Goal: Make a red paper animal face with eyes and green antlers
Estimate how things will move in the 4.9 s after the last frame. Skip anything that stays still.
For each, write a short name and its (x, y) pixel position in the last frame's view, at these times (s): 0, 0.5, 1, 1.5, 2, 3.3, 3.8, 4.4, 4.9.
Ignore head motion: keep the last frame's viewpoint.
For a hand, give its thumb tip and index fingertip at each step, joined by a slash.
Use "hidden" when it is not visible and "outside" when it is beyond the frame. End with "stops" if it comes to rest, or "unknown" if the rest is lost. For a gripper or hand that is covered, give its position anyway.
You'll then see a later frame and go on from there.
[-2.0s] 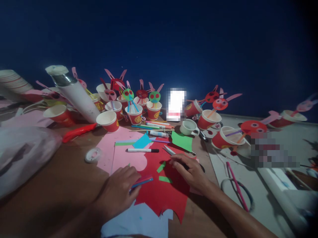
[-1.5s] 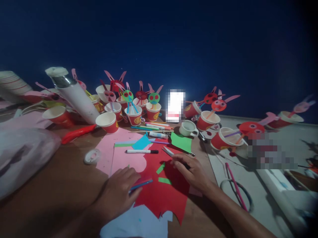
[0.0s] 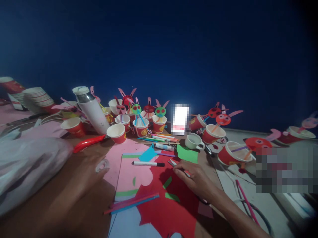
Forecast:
roll of clear tape: (102, 165) (154, 171) (157, 170) (156, 174) (154, 176) (157, 174) (159, 176) (158, 174) (155, 173)
left hand: (108, 166)/(109, 158) (149, 180)/(148, 153) (151, 179)/(157, 162) (151, 183)/(154, 161) (152, 183)/(153, 165) (156, 185)/(153, 162) (157, 185)/(154, 163) (157, 186)/(155, 162) (157, 177)/(155, 161)
right hand: (177, 169)/(174, 173) (166, 170)/(162, 168) (164, 175)/(161, 174) (161, 183)/(160, 179) (158, 187)/(158, 181) (166, 183)/(164, 180) (166, 186)/(166, 181) (166, 185)/(166, 179) (160, 187)/(158, 182)

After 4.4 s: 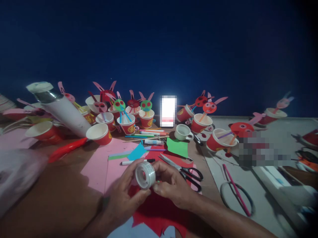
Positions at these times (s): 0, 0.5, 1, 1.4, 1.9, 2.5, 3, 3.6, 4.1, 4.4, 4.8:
roll of clear tape: (145, 175) (141, 175) (143, 175) (146, 176) (144, 175) (145, 176) (146, 177) (144, 175) (148, 179) (142, 176) (144, 183)
left hand: (145, 187)/(142, 161) (143, 179)/(142, 160) (144, 184)/(142, 162) (141, 185)/(145, 162) (144, 184)/(142, 161) (147, 185)/(144, 164) (147, 186)/(144, 163) (145, 183)/(142, 161) (150, 187)/(147, 167) (144, 177)/(142, 167) (145, 183)/(148, 175)
right hand: (151, 188)/(153, 180) (147, 189)/(144, 184) (151, 185)/(146, 182) (151, 182)/(150, 181) (152, 185)/(150, 184) (154, 184)/(153, 181) (153, 180)/(153, 180) (151, 185)/(151, 180) (153, 176)/(156, 182) (144, 189)/(143, 180) (149, 190)/(142, 183)

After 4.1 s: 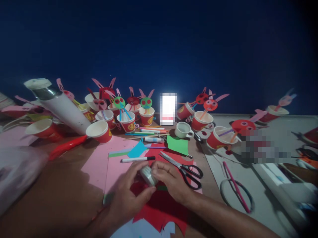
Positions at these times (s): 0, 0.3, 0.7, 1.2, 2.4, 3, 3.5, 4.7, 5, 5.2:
roll of clear tape: (148, 176) (142, 173) (144, 180) (147, 185) (148, 176) (148, 180) (150, 172) (148, 172) stops
left hand: (150, 184)/(147, 164) (144, 174)/(142, 164) (145, 181)/(148, 173) (145, 189)/(151, 178) (144, 177)/(145, 175) (145, 181)/(144, 177) (143, 178)/(147, 169) (142, 179)/(151, 172) (143, 179)/(150, 169) (146, 179)/(147, 167)
right hand: (153, 173)/(156, 179) (144, 186)/(143, 177) (149, 187)/(142, 180) (152, 189)/(148, 186) (153, 179)/(145, 170) (150, 181)/(146, 177) (154, 171)/(148, 165) (152, 173)/(149, 169) (152, 174)/(147, 167) (153, 177)/(145, 166)

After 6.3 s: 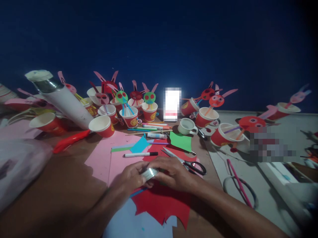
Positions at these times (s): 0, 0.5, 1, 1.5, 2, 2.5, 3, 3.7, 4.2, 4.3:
roll of clear tape: (150, 175) (149, 175) (149, 178) (151, 174) (150, 174) (154, 162) (152, 164) (151, 174) stops
left hand: (150, 178)/(155, 168) (148, 180)/(154, 166) (149, 184)/(157, 169) (147, 173)/(153, 170) (148, 180)/(156, 170) (144, 167)/(144, 170) (143, 166)/(142, 169) (144, 172)/(144, 171) stops
right hand: (153, 177)/(146, 172) (153, 176)/(146, 173) (153, 180)/(146, 175) (154, 176)/(147, 170) (155, 174)/(148, 169) (158, 164)/(153, 160) (157, 165)/(152, 162) (154, 174)/(148, 169) stops

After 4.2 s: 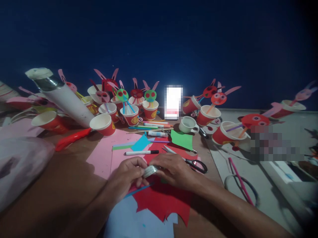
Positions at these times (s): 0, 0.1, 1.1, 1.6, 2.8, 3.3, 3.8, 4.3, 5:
roll of clear tape: (151, 171) (151, 171) (150, 171) (152, 169) (154, 162) (152, 163) (154, 161) (154, 163) (151, 169)
left hand: (145, 170)/(145, 170) (145, 171)/(145, 170) (145, 170)/(146, 170) (146, 169)/(146, 168) (145, 165)/(143, 168) (146, 166)/(142, 171) (147, 166)/(143, 168) (145, 163)/(145, 160) (144, 171)/(146, 168)
right hand: (154, 172)/(149, 168) (154, 172)/(149, 168) (154, 172)/(149, 167) (155, 168)/(150, 164) (158, 162)/(154, 160) (158, 162)/(153, 159) (159, 160)/(155, 158) (157, 164)/(152, 159) (155, 169)/(150, 165)

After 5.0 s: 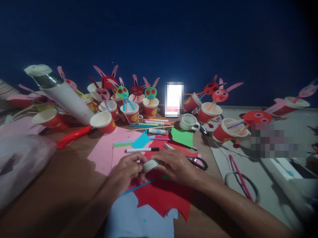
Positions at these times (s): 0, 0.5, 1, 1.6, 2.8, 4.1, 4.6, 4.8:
roll of clear tape: (151, 166) (150, 169) (151, 167) (152, 169) (150, 169) (153, 174) (148, 173) (147, 172)
left hand: (144, 167)/(146, 165) (144, 171)/(145, 168) (145, 168)/(147, 166) (143, 164)/(148, 164) (137, 162)/(142, 162) unknown
right hand: (155, 166)/(151, 162) (155, 168)/(149, 166) (155, 166)/(150, 162) (155, 167)/(151, 165) (152, 163)/(150, 173) (159, 160)/(157, 165) (161, 157)/(158, 162) (162, 155)/(160, 160)

